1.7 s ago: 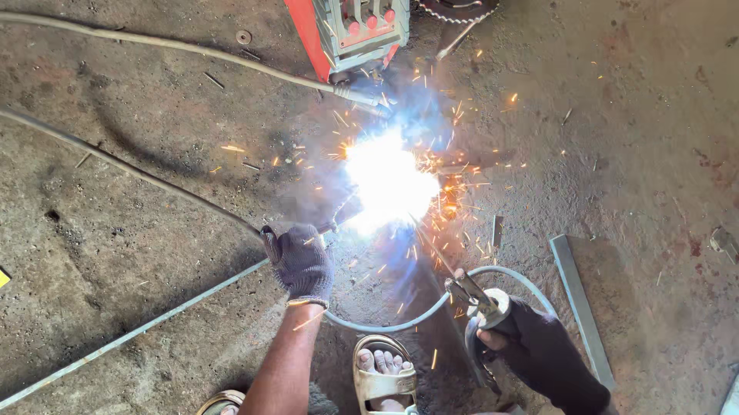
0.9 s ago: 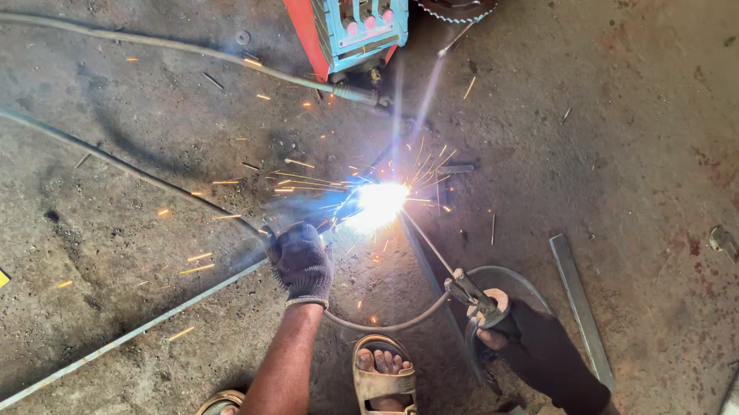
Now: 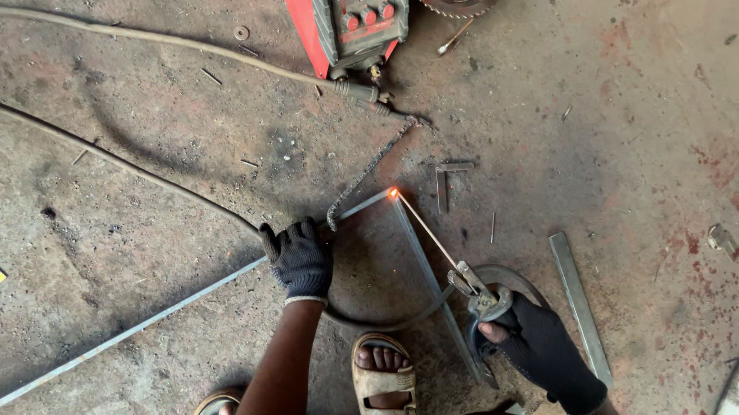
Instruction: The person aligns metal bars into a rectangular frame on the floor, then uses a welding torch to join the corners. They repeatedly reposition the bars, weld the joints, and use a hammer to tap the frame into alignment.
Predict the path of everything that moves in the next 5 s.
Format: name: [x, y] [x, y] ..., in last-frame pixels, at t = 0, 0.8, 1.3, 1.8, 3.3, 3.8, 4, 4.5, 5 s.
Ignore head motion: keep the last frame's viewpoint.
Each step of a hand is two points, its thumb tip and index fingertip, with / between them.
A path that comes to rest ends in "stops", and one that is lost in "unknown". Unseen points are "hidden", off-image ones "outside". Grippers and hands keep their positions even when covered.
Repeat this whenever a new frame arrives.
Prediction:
welding electrode holder with rod: [491, 303] [506, 291] [494, 302] [493, 297] [553, 236] stops
small metal try square: [445, 175] [445, 175] [445, 175] [445, 175] [445, 172] [441, 188] [442, 192] [422, 187] [425, 180]
right hand: [483, 324]/[484, 305] [502, 312]/[512, 296] [491, 322]/[485, 303] [486, 317]/[483, 291] [428, 209]/[438, 197] [451, 204]/[463, 206] [441, 211]/[454, 208] [434, 213]/[435, 202] [442, 201]/[440, 196]

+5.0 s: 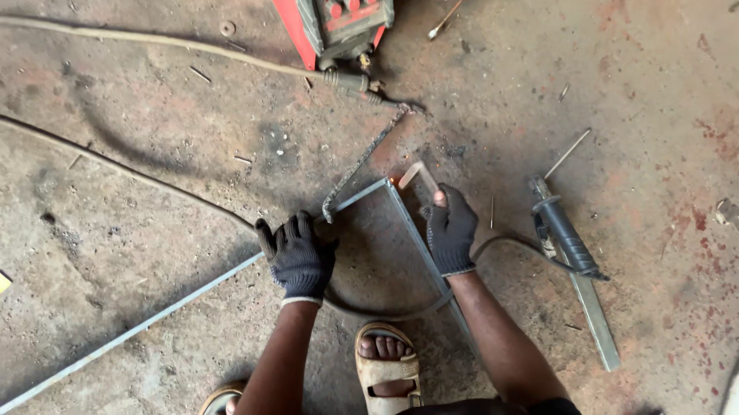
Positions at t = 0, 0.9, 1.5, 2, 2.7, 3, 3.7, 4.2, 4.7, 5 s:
small metal try square: [420, 172] [400, 210] [367, 221] [376, 205] [378, 209] [446, 266] [432, 320] outside outside [461, 401]
L-shaped frame of thin steel bars: [388, 183] [378, 193] [382, 193] [385, 194] [387, 193] [384, 195] [404, 208] [377, 207] [369, 209] [370, 211]
left hand: [336, 241]/[307, 217] [393, 234]/[401, 230] [391, 230]/[393, 228] [392, 215]/[397, 227] [394, 220]/[399, 229] [465, 280]/[460, 277] [340, 287]/[329, 259] [312, 274]/[300, 260] [306, 283]/[293, 268] [307, 282]/[290, 272]
right hand: [439, 193]/[437, 187] [433, 229]/[429, 249] [423, 251]/[439, 241] [432, 268]/[446, 257] [440, 287]/[457, 269] [451, 293]/[448, 288] [434, 346]/[441, 338] outside outside outside

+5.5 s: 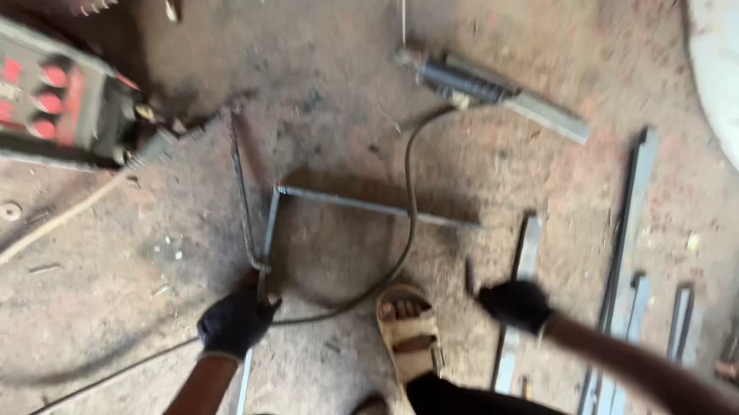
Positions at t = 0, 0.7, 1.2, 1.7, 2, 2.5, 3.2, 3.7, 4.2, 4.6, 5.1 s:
small metal try square: [471, 285] [460, 302] [446, 288] [447, 275] stops
L-shaped frame of thin steel bars: [278, 189] [286, 179] [281, 180] [278, 178] [277, 171] [273, 172] [275, 169] [278, 170] [275, 171] [276, 166] [281, 165]
left hand: [278, 299]/[264, 278] [280, 293]/[264, 285] [277, 293]/[256, 282] [336, 224]/[320, 234] [330, 180]/[341, 205] [321, 166]/[334, 193] [322, 166]/[335, 192] [348, 164]/[349, 189] [346, 167]/[347, 189] [346, 165]/[347, 189] [335, 182]/[331, 197]
right hand: [479, 295]/[495, 309] [465, 318]/[482, 313] [452, 303]/[459, 294] [452, 173]/[453, 166] [452, 181]/[458, 177] [453, 196]/[454, 188] [452, 200]/[450, 195] [452, 202]/[453, 198] [453, 204]/[453, 197] [453, 205]/[446, 195] [445, 202]/[449, 197]

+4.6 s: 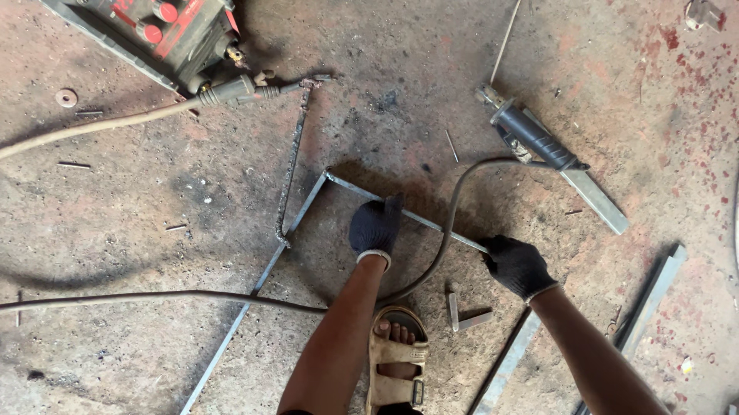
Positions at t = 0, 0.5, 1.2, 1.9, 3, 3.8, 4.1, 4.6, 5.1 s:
welding electrode holder with rod: [520, 126] [520, 126] [520, 126] [520, 126] [520, 126] [520, 126] [526, 123] [522, 120] [604, 181]
left hand: [400, 192]/[390, 214] [388, 206]/[376, 219] [293, 257]/[270, 253] [292, 256]/[272, 253] [292, 257]/[272, 255] [297, 253]/[271, 254] [303, 253]/[273, 252] [301, 248]/[272, 247] [300, 246]/[272, 246]
right hand: [485, 254]/[479, 242] [479, 249]/[483, 245] [479, 252]/[480, 249] [480, 253]/[481, 246] [469, 254]/[476, 250] [519, 204]/[546, 183] [517, 158]/[542, 123] [529, 139]/[543, 104] [608, 215]/[606, 170]

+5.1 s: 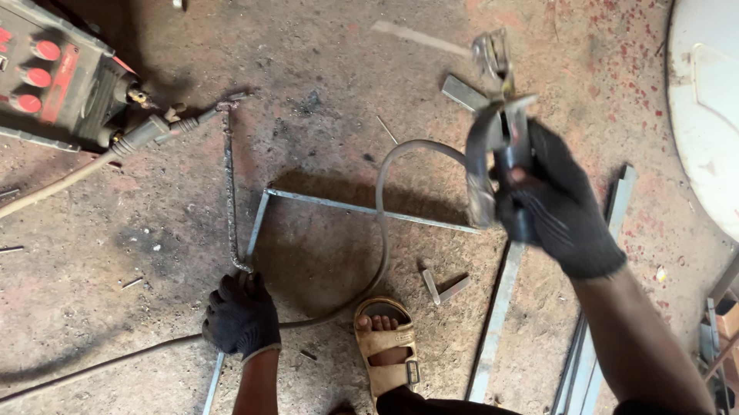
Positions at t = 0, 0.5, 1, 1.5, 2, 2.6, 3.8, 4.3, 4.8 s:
welding electrode holder with rod: [512, 144] [418, 248] [417, 266] [415, 267] [419, 269] [412, 264] [459, 139] [448, 107] [448, 107]
L-shaped frame of thin steel bars: [268, 191] [287, 183] [288, 177] [290, 178] [294, 174] hidden [302, 180] [292, 185] [286, 189]
left hand: [260, 272]/[232, 280] [263, 273]/[238, 281] [257, 272]/[234, 274] [264, 280]/[239, 283] [261, 271]/[237, 272] [264, 271]/[243, 276] [265, 271]/[248, 282] [269, 277]/[240, 280] [270, 278]/[240, 280]
right hand: [512, 177]/[504, 135] [421, 292]/[414, 241] [412, 317]/[408, 260] [407, 319]/[404, 264] [412, 318]/[407, 258] [404, 316]/[399, 257] [441, 193]/[445, 132] [445, 183]/[448, 162] [466, 238]/[468, 229]

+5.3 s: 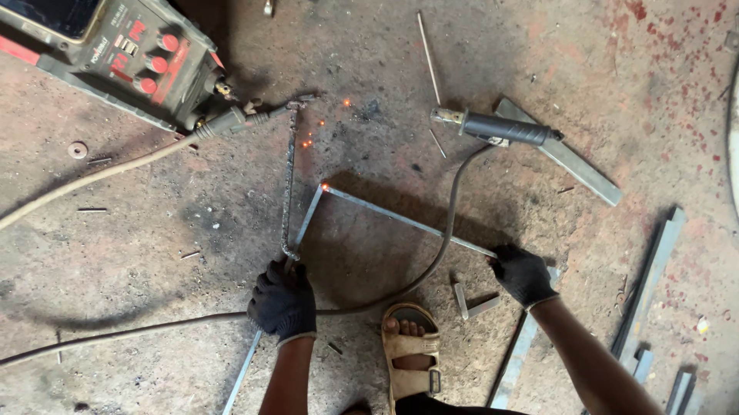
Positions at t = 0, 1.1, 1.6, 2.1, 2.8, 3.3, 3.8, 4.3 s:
small metal try square: [470, 310] [393, 255] [324, 205] stops
left hand: [302, 266]/[276, 267] [359, 255]/[379, 249] [302, 221]/[313, 204] [293, 219]/[305, 201] [293, 214]/[301, 198] [290, 217]/[298, 201] [295, 219]/[298, 204] [296, 220]/[300, 207]
right hand: [490, 260]/[493, 252] [420, 259]/[420, 267] [343, 233]/[350, 213] [347, 220]/[351, 207] [363, 234]/[375, 202] [407, 239]/[425, 216] [464, 261]/[470, 256] [464, 265]/[469, 261]

